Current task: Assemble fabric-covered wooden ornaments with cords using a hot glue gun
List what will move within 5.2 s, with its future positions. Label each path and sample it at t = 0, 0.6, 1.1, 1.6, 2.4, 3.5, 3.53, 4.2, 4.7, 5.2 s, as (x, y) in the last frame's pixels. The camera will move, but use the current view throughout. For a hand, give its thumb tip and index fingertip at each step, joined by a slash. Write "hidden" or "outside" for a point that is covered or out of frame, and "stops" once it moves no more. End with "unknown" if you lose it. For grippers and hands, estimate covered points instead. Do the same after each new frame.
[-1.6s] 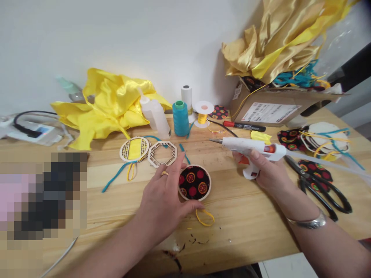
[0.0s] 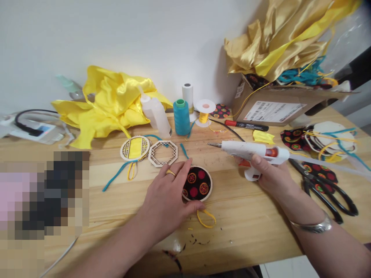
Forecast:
left hand: (201, 200)/(192, 160) (204, 200)/(197, 169) (203, 199)/(196, 168) (203, 203)/(190, 161) (212, 201)/(205, 170) (192, 206)/(214, 182) (192, 205)/(214, 181) (195, 201)/(215, 179) (192, 199)/(214, 177) (193, 204)/(207, 177)
right hand: (251, 157)/(241, 160) (250, 157)/(242, 161) (249, 158)/(241, 158) (249, 157)/(241, 161) (252, 152)/(242, 155) (248, 152)/(242, 150) (249, 152)/(242, 150) (247, 154)/(241, 154) stops

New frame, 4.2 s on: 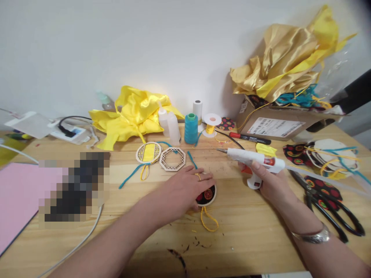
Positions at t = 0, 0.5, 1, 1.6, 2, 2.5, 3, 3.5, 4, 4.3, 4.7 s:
white hot glue gun: (256, 160) (255, 159) (256, 160) (257, 161) (256, 162) (256, 161) (256, 160) (255, 161) (250, 155) (239, 157) (234, 159)
left hand: (200, 204)/(219, 184) (198, 201)/(218, 182) (198, 205)/(212, 181) (198, 206)/(211, 176) (199, 203)/(211, 177) (201, 210)/(209, 181) (204, 195)/(213, 176) (207, 199)/(213, 175) (205, 200)/(212, 173) (205, 200)/(211, 173) (202, 195)/(206, 171)
right hand: (249, 163)/(244, 163) (248, 162)/(243, 165) (251, 162)/(244, 165) (251, 164)/(244, 166) (250, 164)/(244, 166) (250, 163)/(244, 166) (250, 163)/(244, 167) (249, 164)/(242, 169) (245, 154)/(241, 160) (235, 156)/(239, 167) (236, 167)/(239, 163)

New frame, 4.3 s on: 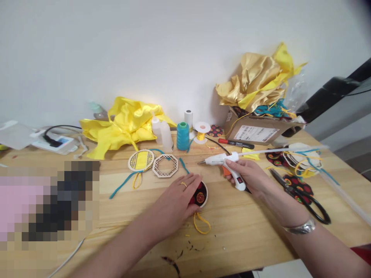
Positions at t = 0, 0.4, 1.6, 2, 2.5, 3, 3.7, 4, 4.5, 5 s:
round wooden ornament with black patterned fabric and cords: (195, 195) (195, 195) (194, 197) (194, 197) (199, 186) (194, 184) (195, 184) (197, 187) (196, 189) (195, 196)
left hand: (197, 205)/(203, 178) (195, 199)/(197, 176) (182, 196)/(181, 188) (191, 195)/(190, 184) (191, 188)/(192, 173) (187, 185)/(192, 175) (188, 187)/(191, 177) (188, 187)/(191, 175) (194, 200)/(197, 174) (191, 194)/(197, 180)
right hand: (223, 161)/(227, 171) (225, 171)/(227, 167) (209, 193)/(203, 181) (209, 193)/(203, 181) (202, 178)/(196, 177) (201, 178)/(195, 174) (202, 179)/(193, 173) (202, 180)/(196, 180) (201, 181)/(198, 187) (199, 187)/(198, 194)

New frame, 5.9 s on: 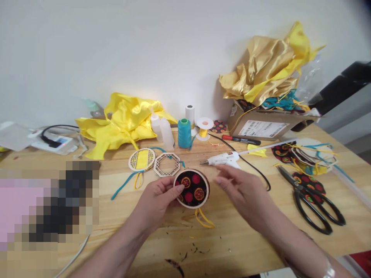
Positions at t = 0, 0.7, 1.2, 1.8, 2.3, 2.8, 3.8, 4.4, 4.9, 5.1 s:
round wooden ornament with black patterned fabric and cords: (191, 189) (181, 183) (173, 175) (174, 172) (177, 172) stops
white hot glue gun: (227, 159) (224, 162) (247, 134) (238, 162) (247, 164) (243, 169) (240, 170) (239, 172) (238, 178) (238, 179)
left hand: (187, 185)/(189, 181) (176, 180)/(180, 173) (170, 174)/(174, 168) (171, 170)/(174, 163) (173, 171)/(175, 164) stops
right hand: (215, 177)/(213, 171) (228, 167)/(233, 173) (249, 146)/(238, 139) (226, 174)/(226, 171) (238, 175)/(224, 173) (234, 182)/(240, 187) (226, 185)/(242, 187) (222, 186)/(244, 187) (222, 193)/(239, 191) (220, 193)/(239, 191)

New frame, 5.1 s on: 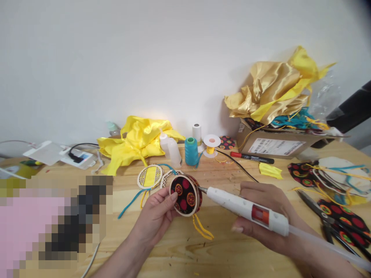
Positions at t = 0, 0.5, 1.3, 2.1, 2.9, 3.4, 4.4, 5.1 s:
round wooden ornament with black patterned fabric and cords: (185, 195) (184, 193) (182, 191) (183, 191) (184, 193) (183, 191) (199, 209) (201, 211)
white hot glue gun: (248, 209) (248, 212) (249, 216) (243, 220) (245, 215) (247, 220) (238, 195) (237, 198)
left hand: (180, 193)/(184, 186) (179, 192)/(183, 184) (178, 191)/(181, 183) (179, 191)/(182, 184) (179, 192)/(182, 186) (179, 191)/(182, 184) (192, 207)/(194, 198) (194, 211)/(195, 202)
right hand: (229, 225)/(250, 223) (229, 228)/(251, 223) (230, 237)/(254, 229) (226, 238)/(249, 233) (227, 231)/(252, 226) (231, 240)/(253, 233) (211, 215)/(218, 203) (216, 211)/(225, 207)

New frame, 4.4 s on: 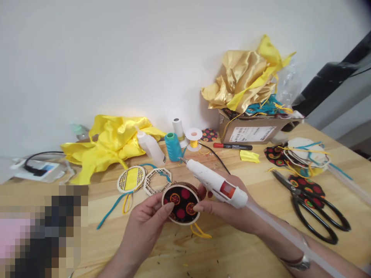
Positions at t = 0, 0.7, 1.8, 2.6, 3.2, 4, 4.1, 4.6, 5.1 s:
round wooden ornament with black patterned fabric and cords: (181, 204) (184, 206) (185, 207) (188, 211) (194, 222) (192, 219) (193, 220) (192, 207) (190, 204)
white hot glue gun: (217, 185) (217, 187) (213, 184) (213, 177) (208, 187) (212, 184) (212, 184) (218, 176) (218, 175)
left hand: (175, 204)/(177, 194) (177, 207)/(178, 198) (178, 205)/(181, 199) (181, 207)/(184, 200) (190, 218)/(193, 211) (183, 211)/(190, 199) (184, 213)/(190, 199) (186, 220)/(189, 198) (188, 216)/(189, 199)
right hand: (193, 208)/(200, 195) (198, 203)/(206, 198) (198, 200)/(205, 197) (196, 193)/(205, 194) (200, 205)/(207, 202) (202, 199)/(206, 198) (202, 200)/(206, 198) (202, 190)/(207, 192) (202, 189)/(208, 192)

